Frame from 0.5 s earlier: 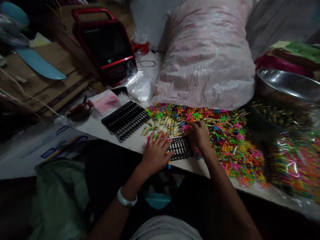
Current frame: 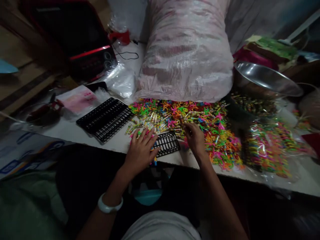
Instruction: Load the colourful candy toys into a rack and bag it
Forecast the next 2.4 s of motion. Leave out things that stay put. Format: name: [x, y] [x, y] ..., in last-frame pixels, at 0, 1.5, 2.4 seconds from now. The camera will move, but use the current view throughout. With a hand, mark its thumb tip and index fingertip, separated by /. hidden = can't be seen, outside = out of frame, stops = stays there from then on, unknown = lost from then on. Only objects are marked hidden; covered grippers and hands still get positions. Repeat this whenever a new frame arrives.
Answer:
bunch of pink and blue candy toys: [185, 139] [172, 146] [159, 153]
right hand: [186, 129]/[183, 125] [165, 148]/[169, 142] [159, 152]/[157, 148]

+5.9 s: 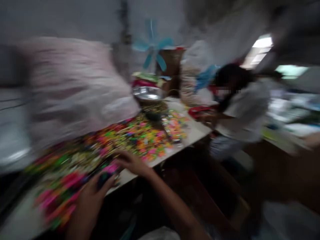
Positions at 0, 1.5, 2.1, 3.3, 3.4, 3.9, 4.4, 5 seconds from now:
black slotted plastic rack: hidden [79, 181] [90, 180] [88, 181] [89, 181] [88, 183] [76, 192] [82, 183]
bunch of pink, green and blue candy toys: [107, 173] [98, 182] [88, 171] hidden hidden hidden hidden hidden
bunch of pink, blue and orange candy toys: hidden hidden hidden hidden [132, 133] [117, 152] [93, 168] [96, 179]
right hand: [113, 168]/[108, 166] [100, 191]/[99, 188] [87, 173]/[89, 174] [132, 135]/[137, 136] [131, 135]/[135, 136] [113, 154]/[117, 148] [96, 177]/[98, 179] [102, 182]/[98, 181]

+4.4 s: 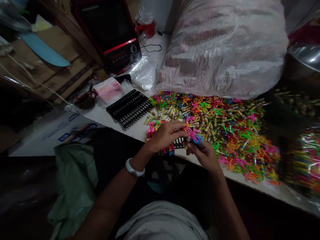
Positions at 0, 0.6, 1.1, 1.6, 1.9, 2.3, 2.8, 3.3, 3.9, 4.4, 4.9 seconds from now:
black slotted plastic rack: [170, 141] [176, 137] stops
bunch of pink, blue and orange candy toys: [193, 135] [184, 141] [182, 145] [175, 148] stops
small bunch of green candy toys: hidden hidden hidden hidden hidden hidden hidden [236, 127] [182, 128] [175, 130] [176, 128]
left hand: [188, 133]/[190, 130] [181, 137]/[182, 136] [180, 135]/[180, 136] [182, 139]/[177, 137] [182, 138]/[177, 137] [182, 140]/[185, 132] [180, 138]/[185, 131] [180, 133]/[181, 123] [178, 132]/[181, 120] [178, 131]/[180, 122] [179, 132]/[176, 120]
right hand: [188, 143]/[186, 144] [182, 146]/[179, 141] [179, 149]/[177, 143] [177, 148]/[174, 140] [177, 148]/[173, 140] [176, 147]/[173, 141] [232, 141]/[234, 141] [225, 130]/[226, 128] [177, 130]/[176, 126] [178, 133]/[173, 125] [214, 133]/[211, 129]

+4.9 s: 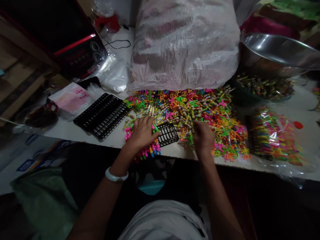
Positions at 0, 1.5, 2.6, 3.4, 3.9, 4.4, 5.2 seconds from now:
green candy toy: [195, 130] [161, 146] [157, 144] stops
orange candy toy: hidden hidden [178, 128] [157, 129] hidden hidden hidden
small bunch of pink candy toys: hidden hidden hidden hidden hidden [178, 129] [158, 127]
left hand: [159, 132]/[155, 120] [164, 139]/[163, 138] [161, 136]/[159, 123] [158, 131]/[158, 120] [159, 129]/[155, 121] [158, 127]/[155, 122] [158, 129]/[158, 118]
right hand: [191, 126]/[189, 122] [162, 147]/[158, 141] [172, 131]/[173, 127] [158, 130]/[154, 127] [213, 130]/[211, 126] [170, 129]/[172, 128] [160, 129]/[156, 127]

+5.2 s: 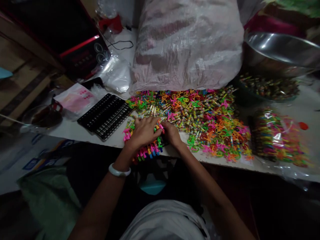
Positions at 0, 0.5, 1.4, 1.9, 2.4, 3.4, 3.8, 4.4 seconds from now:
small bunch of orange candy toys: hidden hidden [181, 129] [168, 141] [165, 144] [162, 147] stops
small bunch of green candy toys: hidden hidden hidden hidden [192, 142] [192, 136] [176, 133] [180, 134]
left hand: [161, 128]/[161, 118] [161, 128]/[163, 117] [164, 134]/[164, 122] [162, 132]/[164, 122] [165, 134]/[164, 122] stops
right hand: [162, 129]/[159, 126] [204, 129]/[204, 129] [177, 133]/[181, 131] [163, 144]/[163, 139] [165, 144]/[161, 140] [198, 137]/[196, 138] [172, 139]/[172, 138] [172, 137]/[175, 136]

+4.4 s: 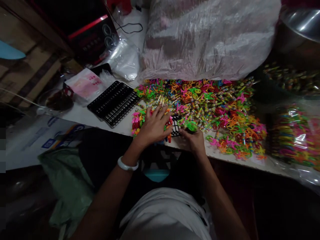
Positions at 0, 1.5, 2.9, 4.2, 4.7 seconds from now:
small bunch of green candy toys: [190, 125] [173, 134] stops
small bunch of pink candy toys: hidden [215, 141] hidden [179, 109] [172, 118]
left hand: [172, 126]/[172, 113] [174, 129]/[178, 119] [177, 132]/[173, 126] [172, 117]/[175, 107] [171, 117]/[175, 107]
right hand: [179, 129]/[182, 128] [168, 141]/[169, 130] unknown

